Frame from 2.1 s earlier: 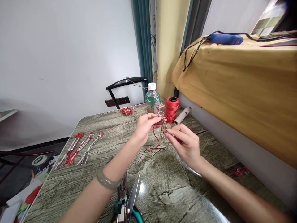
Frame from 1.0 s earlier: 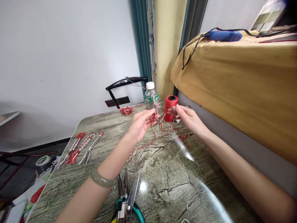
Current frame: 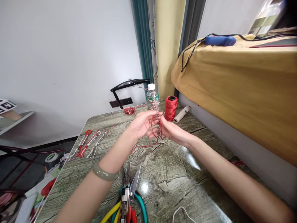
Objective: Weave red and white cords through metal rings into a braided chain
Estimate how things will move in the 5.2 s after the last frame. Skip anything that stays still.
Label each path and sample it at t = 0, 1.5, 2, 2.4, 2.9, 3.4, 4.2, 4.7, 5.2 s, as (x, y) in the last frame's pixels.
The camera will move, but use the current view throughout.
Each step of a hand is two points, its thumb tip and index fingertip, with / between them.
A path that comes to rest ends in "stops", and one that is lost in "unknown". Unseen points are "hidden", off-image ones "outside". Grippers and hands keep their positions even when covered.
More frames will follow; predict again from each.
red and white cord braid with red tails: (158, 119) (165, 139) (165, 140) (164, 141) (163, 143) (161, 142) (146, 138) (147, 135) (149, 135)
yellow and red handled scissors: (126, 206) (126, 206) (126, 206) (126, 206) (126, 206) (126, 206) (118, 213) outside (146, 204)
teal handled pliers: (128, 189) (128, 189) (128, 189) (128, 189) (128, 189) (128, 189) (127, 187) (131, 174) (160, 205)
orange lighter: (124, 206) (124, 206) (124, 206) (124, 206) (124, 206) (124, 206) (128, 198) hidden hidden
left hand: (157, 113)/(159, 112) (168, 159)/(169, 157) unknown
right hand: (158, 117)/(149, 125) outside unknown

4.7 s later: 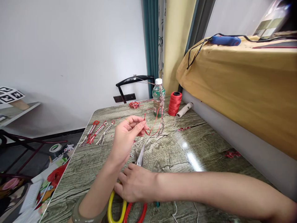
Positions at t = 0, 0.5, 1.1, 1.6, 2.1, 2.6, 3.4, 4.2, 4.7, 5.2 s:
red and white cord braid with red tails: (158, 121) (160, 120) (167, 120) (166, 116) (167, 116) (165, 112) (164, 108) stops
yellow and red handled scissors: (129, 199) (155, 177) (192, 148) (195, 141) (190, 140) stops
teal handled pliers: (138, 159) (166, 181) (207, 154) (211, 149) (203, 122) stops
orange lighter: hidden hidden hidden hidden (182, 128) (180, 115) (176, 116) (178, 116) (177, 122) (180, 119)
left hand: (146, 123)/(145, 123) (139, 118)/(137, 117) (154, 118)/(152, 116) (163, 125)/(162, 125) (167, 127)/(166, 128) (167, 125)/(168, 128) (169, 122)/(169, 123) (164, 119)/(164, 121) (161, 118)/(162, 118) (165, 119)/(165, 121)
right hand: (121, 192)/(120, 187) (144, 172)/(140, 170) (188, 142)/(180, 142) (197, 137)/(180, 130) (182, 130)/(187, 132) (181, 122)/(176, 116) (168, 119)/(171, 121) (176, 110)/(171, 116) (178, 109)/(167, 118) (168, 119)/(167, 120)

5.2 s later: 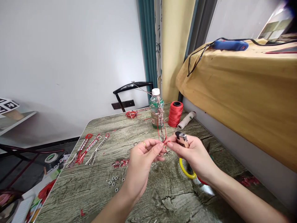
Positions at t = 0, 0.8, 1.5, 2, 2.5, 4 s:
orange lighter: (182, 140) (176, 146) (181, 148) (181, 149) (185, 146) (197, 146)
left hand: (163, 143)/(164, 145) (160, 142)/(160, 146) (164, 145)/(164, 150) (164, 144)/(163, 148) (166, 147)/(166, 153) (175, 158)/(174, 157)
right hand: (167, 144)/(166, 144) (174, 136)/(167, 143) (175, 135)/(182, 155) (175, 137)/(181, 160) (184, 130)/(180, 159) (175, 154)/(177, 154)

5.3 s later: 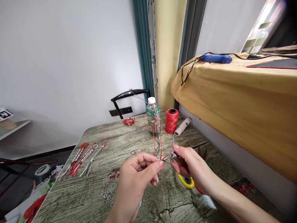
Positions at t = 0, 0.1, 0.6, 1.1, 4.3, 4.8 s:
red and white cord braid with red tails: (157, 138) (157, 138) (158, 138) (158, 138) (170, 175) (155, 171)
orange lighter: (178, 160) (177, 160) (177, 161) (184, 150) (171, 159) (171, 159)
left hand: (162, 162)/(161, 165) (163, 162)/(162, 166) (164, 163)/(163, 167) (164, 162)/(163, 168) outside outside
right hand: (172, 144)/(179, 173) (172, 144)/(179, 173) (172, 145)/(179, 172) (168, 159)/(175, 167) unknown

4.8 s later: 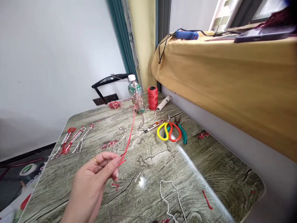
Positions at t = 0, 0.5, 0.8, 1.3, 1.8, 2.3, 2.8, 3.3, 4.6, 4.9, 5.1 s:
red and white cord braid with red tails: (133, 123) (136, 120) (135, 117) (144, 117) (138, 103) (139, 100) (141, 104) (143, 106) (142, 111) (140, 109) (140, 109)
long loose red cord: hidden hidden (189, 177) (194, 177) (180, 146) (166, 133) (165, 135) (165, 137) (164, 145) (161, 143) (157, 141)
left hand: (122, 156)/(119, 158) (145, 149)/(143, 151) (148, 141)/(148, 143) (168, 148)/(168, 150) (146, 118)/(147, 120) (151, 118)/(152, 121) (160, 128)/(160, 131) (170, 146)/(171, 149) (148, 137)/(148, 140) (141, 133)/(142, 136) (140, 132)/(140, 133)

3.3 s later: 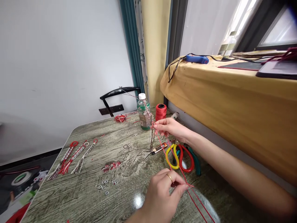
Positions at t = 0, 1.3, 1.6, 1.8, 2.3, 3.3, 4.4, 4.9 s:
long loose red cord: (179, 170) (175, 177) (172, 173) (167, 171) (166, 196) (168, 174) (162, 176) (167, 173)
left hand: (184, 184)/(186, 188) (157, 165)/(157, 169) (149, 159)/(150, 163) (148, 157)/(148, 159) (164, 171)/(165, 171) (137, 160)/(135, 166) (146, 129)/(144, 127) (152, 122)/(151, 124)
right hand: (154, 126)/(153, 132) (179, 177)/(173, 176) (182, 175)/(176, 167) (183, 180)/(171, 174) unknown

